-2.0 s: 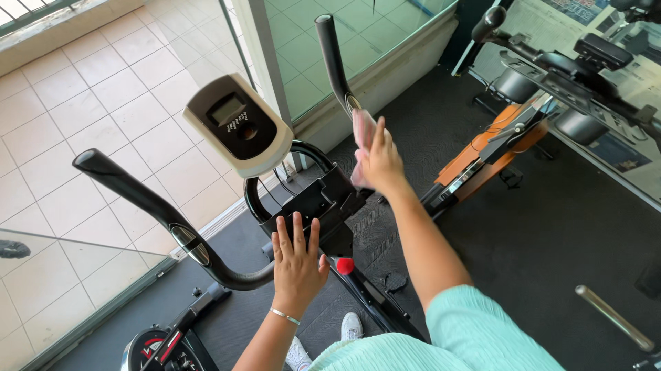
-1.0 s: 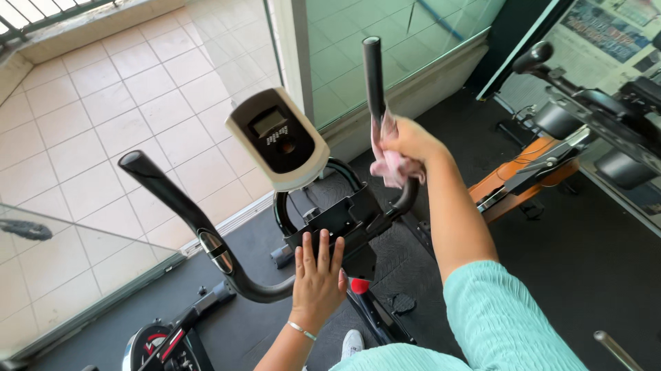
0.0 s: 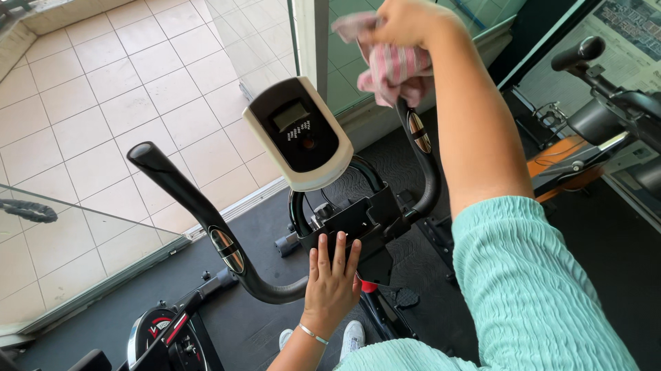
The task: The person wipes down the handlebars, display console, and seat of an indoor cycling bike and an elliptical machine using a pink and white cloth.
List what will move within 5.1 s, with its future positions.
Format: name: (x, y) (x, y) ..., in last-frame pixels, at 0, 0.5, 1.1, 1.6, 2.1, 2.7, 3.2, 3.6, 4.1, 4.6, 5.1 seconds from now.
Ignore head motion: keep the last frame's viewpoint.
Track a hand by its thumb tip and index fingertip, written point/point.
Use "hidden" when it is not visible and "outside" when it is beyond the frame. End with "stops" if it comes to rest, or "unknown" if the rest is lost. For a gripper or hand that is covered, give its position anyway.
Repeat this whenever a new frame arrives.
pink and white cloth: (388, 64) (425, 200) (424, 202) (476, 190) (417, 173) (394, 52) (412, 128) (423, 200) (380, 257) (495, 218) (367, 237)
left hand: (356, 280)/(360, 247) (356, 281)/(359, 248) (353, 279)/(361, 246) (354, 282)/(358, 246) (353, 284)/(360, 246) (355, 282)/(361, 247) (354, 285)/(360, 247) (351, 292)/(355, 252) (294, 279)/(266, 252) (292, 282)/(267, 250) (292, 284)/(268, 251)
right hand: (367, 41)/(384, 46) (414, 172)/(414, 164) (462, 175)/(442, 178) (480, 186)/(486, 179) (407, 205)/(422, 186) (384, 67)/(410, 43) (403, 107)/(404, 125) (415, 206)/(418, 210) (379, 294)/(372, 275) (498, 226)/(520, 220) (360, 276)/(355, 253)

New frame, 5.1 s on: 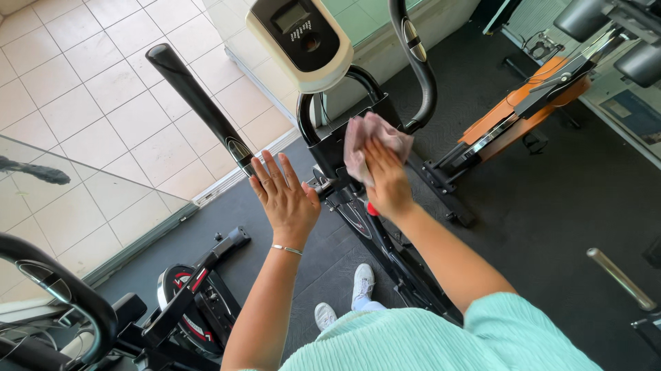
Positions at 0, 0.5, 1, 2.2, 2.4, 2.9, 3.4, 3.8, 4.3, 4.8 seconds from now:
pink and white cloth: (372, 142) (379, 172) (212, 137) (390, 184) (360, 191) (372, 191) (360, 183) (361, 187) (381, 194) (402, 201)
left hand: (306, 192)/(282, 159) (300, 201)/(278, 173) (276, 308)/(266, 289) (295, 287)/(291, 267) (307, 236)/(303, 212) (326, 191)/(311, 164) (324, 195)/(312, 167) (323, 194)/(315, 167) stops
right hand: (368, 181)/(362, 158) (374, 206)/(366, 188) (232, 155)/(224, 120) (413, 173)/(393, 160) (402, 167)/(380, 158) (400, 175)/(385, 164) (352, 171)/(354, 163) (361, 193)/(372, 188) (350, 182)/(361, 171) (397, 200)/(410, 185)

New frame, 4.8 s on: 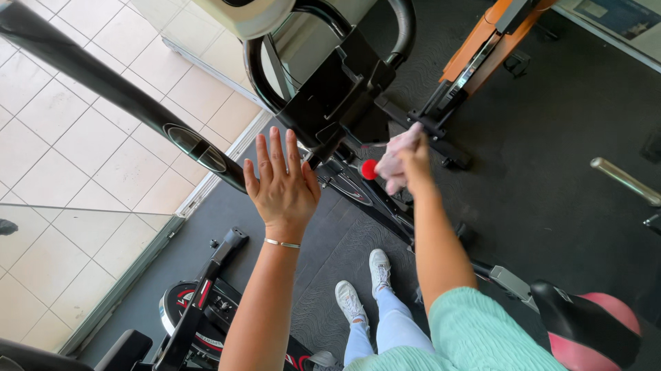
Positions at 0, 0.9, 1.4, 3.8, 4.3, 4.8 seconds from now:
pink and white cloth: (399, 158) (377, 180) (390, 199) (528, 289) (515, 281) (501, 272)
left hand: (307, 168)/(292, 135) (308, 170)/(296, 138) (318, 160)/(302, 135) (340, 169)/(334, 149) unknown
right hand: (393, 158)/(403, 137) (364, 165)/(364, 165) (391, 192)/(394, 186) (525, 301)/(530, 284) (516, 302)/(524, 277) (491, 289)/(498, 273)

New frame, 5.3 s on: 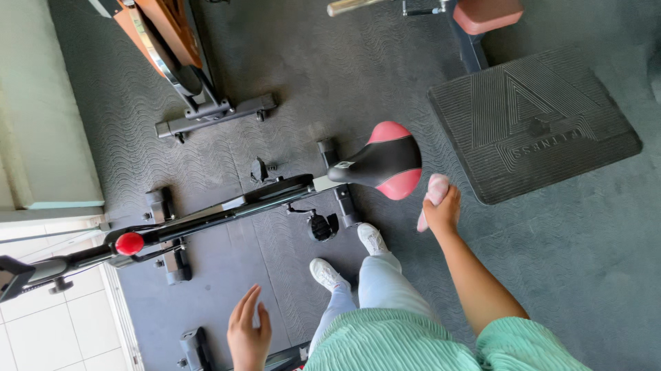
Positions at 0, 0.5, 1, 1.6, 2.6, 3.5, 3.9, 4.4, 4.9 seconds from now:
pink and white cloth: (434, 196) (381, 119) (386, 143) (383, 157) (372, 132) (401, 188) (340, 175) (369, 119) (320, 177)
left hand: (261, 311)/(259, 295) (322, 292)/(323, 277) (341, 292)/(340, 277) (355, 228)/(353, 207) (364, 191)/(346, 170) (343, 212)/(336, 185) (331, 278)/(324, 256) (329, 294)/(322, 273) (347, 285)/(339, 269)
right hand: (421, 206)/(440, 190) (373, 131)/(390, 134) (367, 168)/(378, 139) (384, 193)/(381, 150) (365, 144)/(380, 135) (418, 169)/(403, 177) (374, 154)/(356, 158) (370, 125)/(378, 119) (319, 182)/(339, 181)

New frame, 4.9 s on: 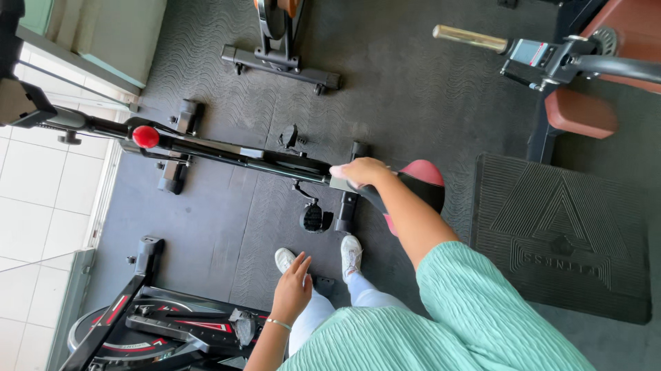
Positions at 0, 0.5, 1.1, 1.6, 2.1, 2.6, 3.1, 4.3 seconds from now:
pink and white cloth: (343, 172) (422, 165) (427, 150) (441, 181) (447, 168) (435, 221) (427, 158) (415, 229)
left hand: (311, 280)/(312, 261) (339, 243)/(340, 218) (378, 200)/(360, 173) (376, 199)/(360, 173) (374, 198)/(359, 172) (376, 199)/(361, 172) (375, 200)/(359, 173) (333, 219)/(338, 196)
right hand: (339, 176)/(357, 186) (382, 176)/(397, 179) (416, 162)/(428, 166) (430, 184)/(440, 189) (447, 168)/(437, 183) (444, 213)/(442, 220) (419, 161)/(424, 165) (418, 213)/(417, 222)

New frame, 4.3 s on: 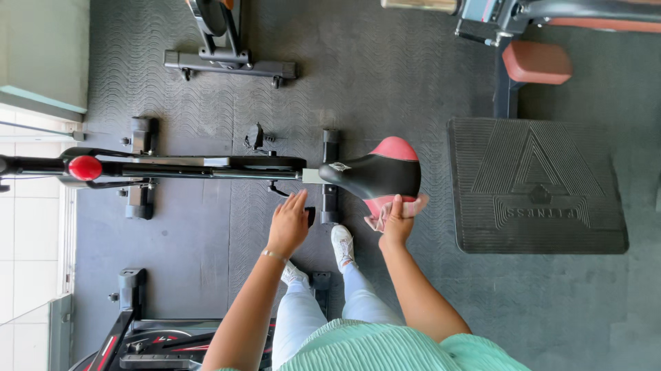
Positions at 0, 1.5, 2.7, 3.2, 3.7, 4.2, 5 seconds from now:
pink and white cloth: (396, 211) (323, 168) (322, 169) (432, 206) (342, 169) (336, 164) (403, 129)
left hand: (310, 218)/(310, 192) (280, 302)/(281, 288) (307, 278)/(310, 264) (323, 198)/(328, 172) (297, 226)/(284, 188) (325, 255)/(319, 227) (321, 277)/(314, 253)
right hand: (395, 194)/(396, 203) (321, 195)/(319, 169) (332, 200)/(316, 179) (409, 222)/(427, 205) (335, 183)/(327, 167) (330, 183)/(335, 162) (398, 143)/(403, 148)

